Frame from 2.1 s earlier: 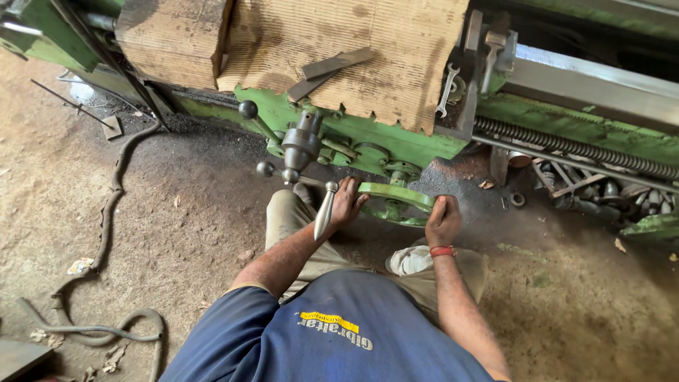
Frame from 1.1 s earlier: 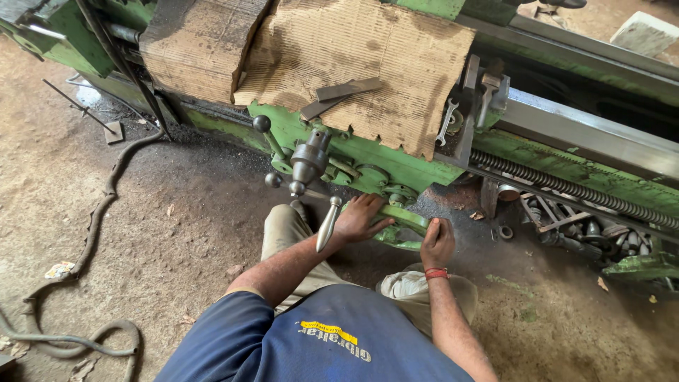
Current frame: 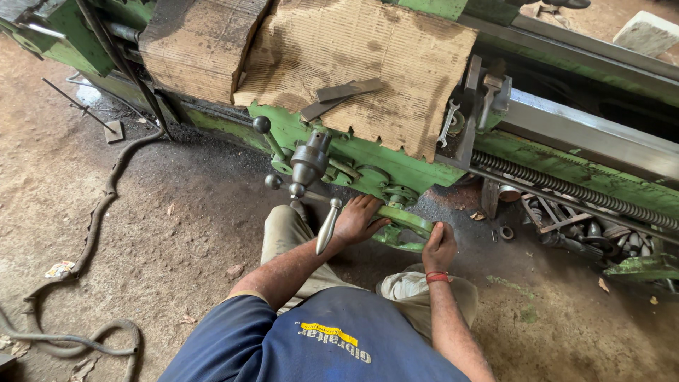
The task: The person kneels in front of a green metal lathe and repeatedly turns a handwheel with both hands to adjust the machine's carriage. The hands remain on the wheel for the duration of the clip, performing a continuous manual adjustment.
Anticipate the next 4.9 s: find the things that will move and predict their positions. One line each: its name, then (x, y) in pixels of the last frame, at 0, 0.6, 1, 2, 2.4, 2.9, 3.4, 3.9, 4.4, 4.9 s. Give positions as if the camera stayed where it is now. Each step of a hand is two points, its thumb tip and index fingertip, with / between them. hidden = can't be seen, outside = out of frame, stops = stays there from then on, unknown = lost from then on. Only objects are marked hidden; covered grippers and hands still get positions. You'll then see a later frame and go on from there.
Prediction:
green lathe handwheel: (396, 227) (395, 228) (391, 228) (385, 224) (383, 224) stops
left hand: (388, 222)/(380, 203) (382, 224)/(376, 205) (373, 223)/(368, 205) (365, 220)/(361, 202) (363, 218)/(359, 201) (361, 220)/(357, 204) (363, 220)/(358, 204) (360, 221)/(356, 204) stops
right hand: (440, 224)/(434, 226) (436, 226)/(431, 229) (429, 226)/(425, 230) (425, 224)/(419, 233) stops

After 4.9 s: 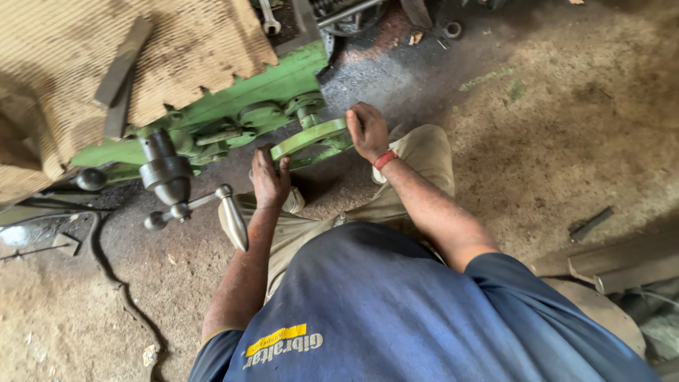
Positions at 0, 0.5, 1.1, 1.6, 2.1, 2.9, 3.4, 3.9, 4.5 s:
green lathe handwheel: (313, 144) (310, 145) (321, 141) (321, 140) (322, 141) (325, 132) stops
left hand: (288, 155)/(271, 143) (284, 156)/(269, 145) (305, 145)/(288, 135) (310, 141)/(286, 137) (293, 134)/(290, 134) (291, 142)/(283, 133) (324, 133)/(304, 120) (321, 136)/(299, 125) (315, 136)/(294, 126)
right hand: (349, 111)/(353, 120) (348, 111)/(351, 120) (354, 108)/(356, 117) (354, 106)/(357, 117) (355, 108)/(357, 117) (362, 95)/(366, 107) (366, 91)/(372, 105) (360, 94)/(366, 105) (359, 95)/(361, 104)

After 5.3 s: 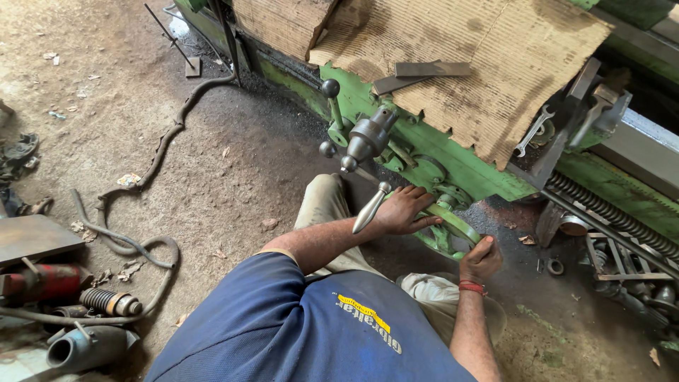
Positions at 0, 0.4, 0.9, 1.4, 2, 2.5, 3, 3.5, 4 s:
left hand: (437, 224)/(431, 202) (437, 223)/(429, 200) (433, 220)/(426, 198) (416, 219)/(412, 200) (416, 217)/(412, 199) (415, 217)/(408, 201) (415, 216)/(409, 197) stops
right hand: (488, 236)/(478, 243) (488, 235)/(478, 242) (486, 232)/(477, 238) (475, 235)/(467, 241) (472, 235)/(464, 240) (474, 236)/(465, 241) (474, 236)/(465, 240) (480, 236)/(471, 239) (483, 237)/(472, 240)

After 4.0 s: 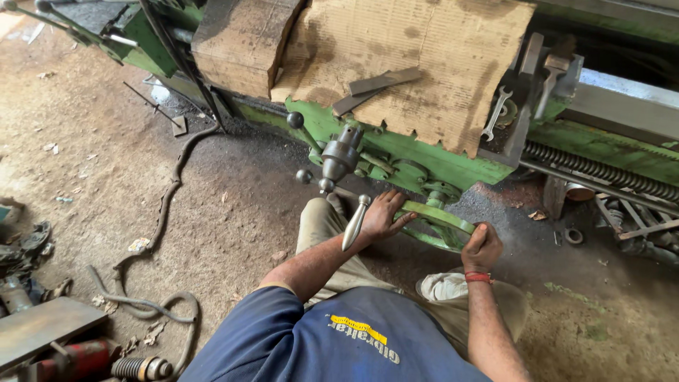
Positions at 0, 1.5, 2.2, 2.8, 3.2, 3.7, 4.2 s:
left hand: (414, 216)/(404, 199) (431, 225)/(421, 204) (421, 224)/(412, 207) (419, 222)/(410, 206) (417, 221)/(408, 205) (411, 206)/(408, 207) (397, 194)/(406, 196)

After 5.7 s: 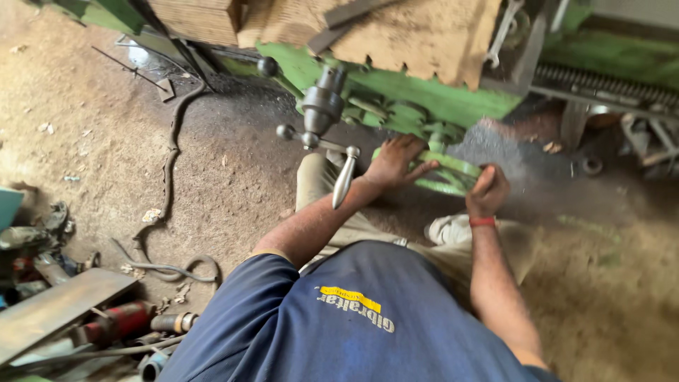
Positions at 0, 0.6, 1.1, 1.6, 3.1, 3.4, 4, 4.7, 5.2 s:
green lathe handwheel: (437, 172) (438, 166) (437, 165) (437, 163) (426, 169) stops
left hand: (434, 167)/(423, 144) (438, 164)/(425, 141) (437, 162)/(426, 141) (437, 162)/(427, 140) (412, 160)/(403, 145) (408, 160)/(402, 144) (404, 159)/(398, 143) stops
right hand: (489, 165)/(480, 169) (494, 162)/(485, 167) (494, 160)/(486, 165) (495, 159)/(488, 166) (476, 164)/(468, 172) (475, 164)/(468, 172) (472, 163)/(464, 173) stops

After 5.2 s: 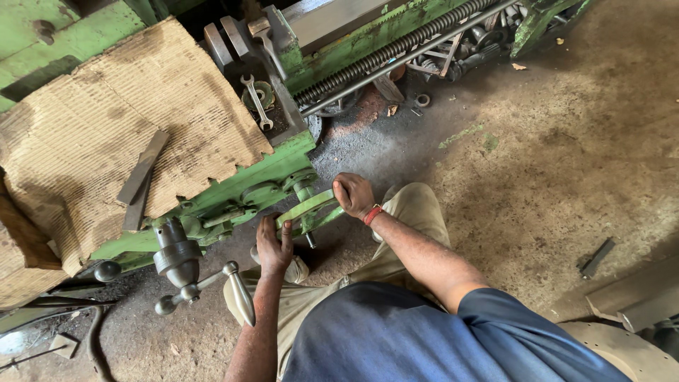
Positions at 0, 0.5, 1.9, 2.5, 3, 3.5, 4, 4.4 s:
green lathe handwheel: (310, 212) (309, 212) (311, 212) (321, 204) (318, 203) (319, 204) (311, 211) (310, 213)
left hand: (288, 221)/(279, 214) (286, 222)/(278, 215) (288, 222)/(279, 215) (294, 215)/(282, 211) (313, 204)/(294, 192) (324, 196)/(307, 192) (322, 200)/(306, 194) (318, 209)/(302, 205)
right hand: (335, 182)/(338, 190) (335, 181)/(339, 191) (340, 178)/(341, 183) (346, 170)/(347, 175) (346, 167)/(347, 172) (347, 165)/(347, 169) (311, 182)/(321, 186) (306, 193)/(323, 195)

